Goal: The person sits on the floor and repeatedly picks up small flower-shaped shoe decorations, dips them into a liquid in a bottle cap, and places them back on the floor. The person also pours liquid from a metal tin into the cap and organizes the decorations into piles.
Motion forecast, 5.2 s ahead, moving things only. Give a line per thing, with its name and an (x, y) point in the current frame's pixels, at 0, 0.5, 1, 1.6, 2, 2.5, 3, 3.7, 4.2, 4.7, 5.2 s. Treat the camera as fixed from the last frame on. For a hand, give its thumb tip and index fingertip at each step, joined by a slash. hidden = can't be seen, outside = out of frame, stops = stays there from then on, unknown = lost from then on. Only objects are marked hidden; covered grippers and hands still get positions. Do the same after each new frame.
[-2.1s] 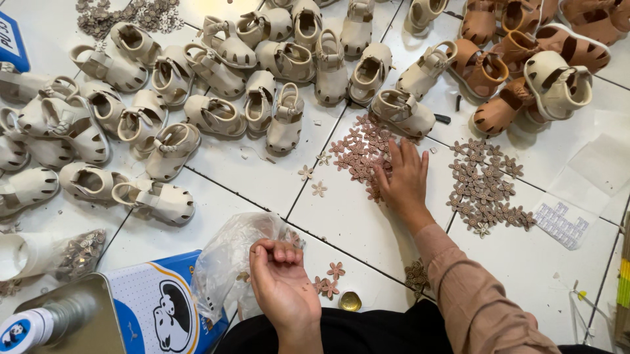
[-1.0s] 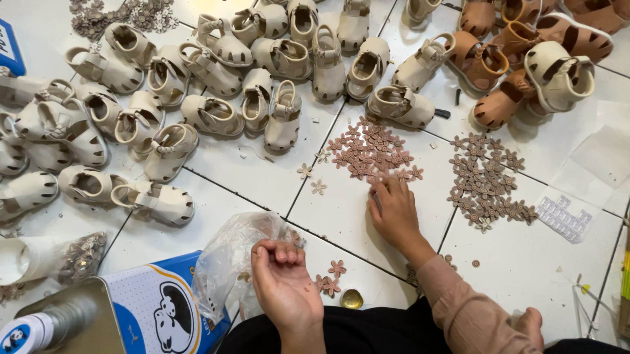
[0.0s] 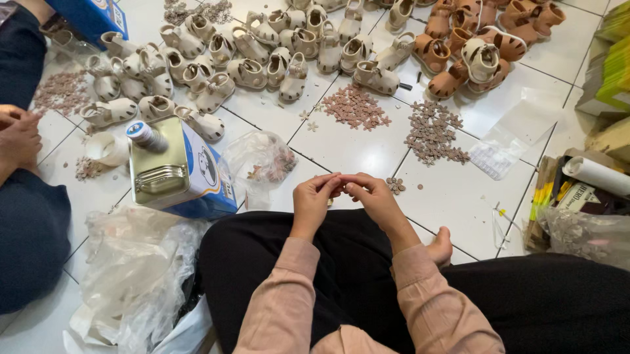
blue and white metal glue tin: (182, 170) (182, 170) (182, 170) (182, 170) (192, 170) (205, 169) (203, 180) (197, 176) (197, 175) (217, 165) (342, 212)
blue and white screw cap: (138, 131) (138, 131) (138, 131) (147, 131) hidden hidden hidden hidden (337, 155) stops
gold bottle cap: (326, 201) (326, 201) (326, 201) (326, 201) (326, 201) (326, 201) (326, 201) (326, 201) (326, 201) (348, 191) (481, 196)
left hand: (337, 179)/(339, 174) (327, 184)/(324, 184) (237, 188)/(230, 195) (172, 183)/(182, 191) (231, 173)/(181, 172) (233, 181)/(185, 168) (226, 198)/(179, 177) (218, 206)/(155, 183) (222, 209)/(156, 195) (228, 219)/(150, 158) (319, 260)/(290, 167)
right hand: (346, 187)/(337, 180) (339, 213)/(331, 182) (264, 196)/(250, 188) (178, 148)/(173, 125) (182, 134)/(189, 125) (191, 134)/(195, 127) (177, 144)/(185, 138) (183, 137)/(183, 122) (340, 180)/(345, 160) (342, 208)/(344, 187) (450, 214)/(452, 189)

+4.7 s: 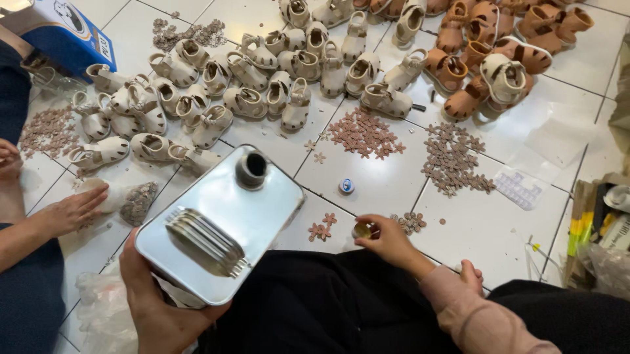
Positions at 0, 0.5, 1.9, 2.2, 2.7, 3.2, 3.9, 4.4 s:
blue and white metal glue tin: (219, 228) (385, 281) (473, 315) (483, 310) (487, 308) (459, 308) (396, 310) (385, 309)
gold bottle cap: (363, 230) (497, 247) (492, 273) (491, 272) (486, 271) (484, 268) (452, 250) (450, 251)
left hand: (234, 286)/(141, 230) (339, 325)/(301, 224) (407, 347)/(429, 244) (419, 348)/(448, 247) (427, 344)/(459, 243) (387, 345)/(396, 250) outside/(314, 267) outside/(302, 271)
right hand: (355, 241)/(356, 218) (482, 259)/(481, 229) (488, 287)/(488, 257) (483, 285)/(483, 259) (480, 283)/(480, 261) (480, 281)/(476, 255) (445, 271)/(448, 231) (448, 271)/(445, 230)

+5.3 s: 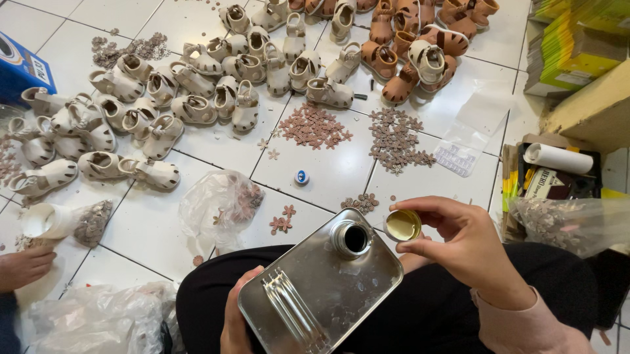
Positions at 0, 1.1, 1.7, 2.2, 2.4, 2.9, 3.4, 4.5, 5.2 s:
blue and white metal glue tin: (318, 285) (313, 290) (313, 286) (314, 284) (312, 285) (313, 284) (305, 283) (117, 227) (139, 236)
gold bottle cap: (403, 225) (361, 220) (361, 219) (350, 220) (350, 219) (354, 217) (371, 190) (329, 201) hidden
left hand: (295, 314)/(260, 272) (290, 312)/(256, 272) (305, 323)/(245, 271) (308, 327)/(242, 270) (306, 327)/(233, 273) (298, 324)/(232, 277) (290, 320)/(228, 274) (160, 271)/(39, 295) (177, 266)/(82, 286)
right hand: (402, 245)/(398, 205) (365, 247)/(355, 200) (367, 240)/(347, 199) (358, 240)/(333, 203) (364, 243)/(339, 196) (363, 244)/(345, 197) (374, 218)/(365, 170) (326, 210)/(329, 183) (306, 174)/(291, 179)

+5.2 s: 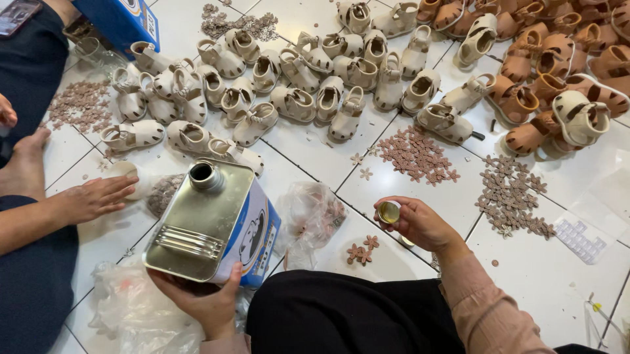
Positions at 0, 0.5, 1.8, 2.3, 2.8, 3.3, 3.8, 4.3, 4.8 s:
blue and white metal glue tin: (213, 224) (238, 227) (231, 226) stops
blue and white screw cap: (389, 211) (287, 165) (221, 181) stops
clear plastic bag of flower decorations: (310, 218) (310, 218) (310, 218) (310, 218) (310, 218) (323, 201) (323, 197) (320, 196) (316, 194)
left hand: (240, 266)/(148, 262) (264, 263)/(190, 255) (204, 311)/(182, 313) (366, 236)/(361, 234) (370, 233)/(363, 227) (324, 203)/(313, 197) (318, 201)/(317, 171) (336, 190)/(325, 176) (317, 185)/(308, 182)
right hand: (400, 207)/(376, 204) (292, 184)/(279, 151) (427, 289)/(424, 258) (401, 295)/(408, 299) (396, 302)/(402, 302) (360, 261)/(365, 231) (348, 208)/(351, 204) (344, 220)/(345, 214) (379, 261)/(375, 257)

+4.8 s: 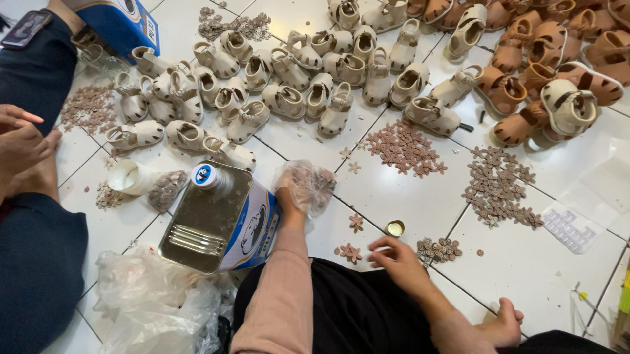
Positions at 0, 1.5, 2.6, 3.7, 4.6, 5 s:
small pink flower decoration: hidden hidden (356, 222) (386, 222) stops
left hand: (310, 180)/(302, 177) (360, 211)/(350, 205) (352, 225)/(355, 214) (380, 225)/(376, 210) stops
right hand: (370, 253)/(367, 249) (425, 241)/(422, 231) (391, 238)/(387, 224) (436, 239)/(418, 218) (419, 246)/(394, 221) (415, 248)/(386, 227)

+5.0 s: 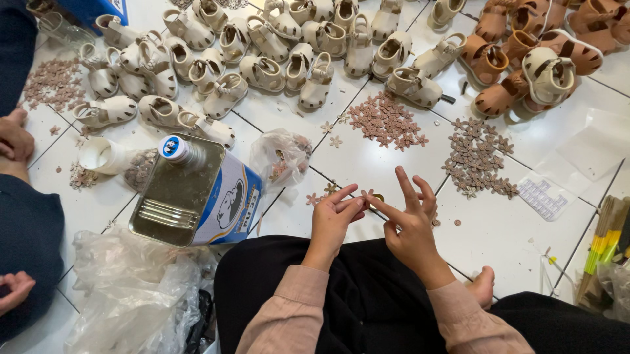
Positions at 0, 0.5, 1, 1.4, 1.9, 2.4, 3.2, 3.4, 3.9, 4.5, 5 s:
small pink flower decoration: (367, 197) (366, 197) (364, 198) (365, 198) (364, 201) (368, 206) (379, 209) (381, 210) (382, 214) (374, 210) (381, 211)
tiny round brown flower center: hidden hidden hidden hidden hidden hidden (414, 207) (388, 211) (384, 213) (374, 210) (381, 211)
left hand: (360, 200)/(357, 185) (359, 201)/(358, 186) (356, 201)/(354, 186) (358, 202)/(356, 187) (358, 203)/(356, 188) (362, 206)/(362, 192) (372, 209)/(373, 196) (373, 209)/(375, 196) (375, 212)/(377, 196) (372, 208)/(367, 192) (376, 212)/(376, 205)
right hand: (396, 221)/(366, 200) (393, 223)/(365, 201) (393, 223)/(372, 199) (391, 223)/(364, 202) (416, 210)/(409, 188) (431, 211)/(432, 194) (416, 207)/(421, 188) (394, 214)/(400, 192) (387, 214)/(396, 188) (415, 199)/(420, 180) (392, 209)/(390, 193)

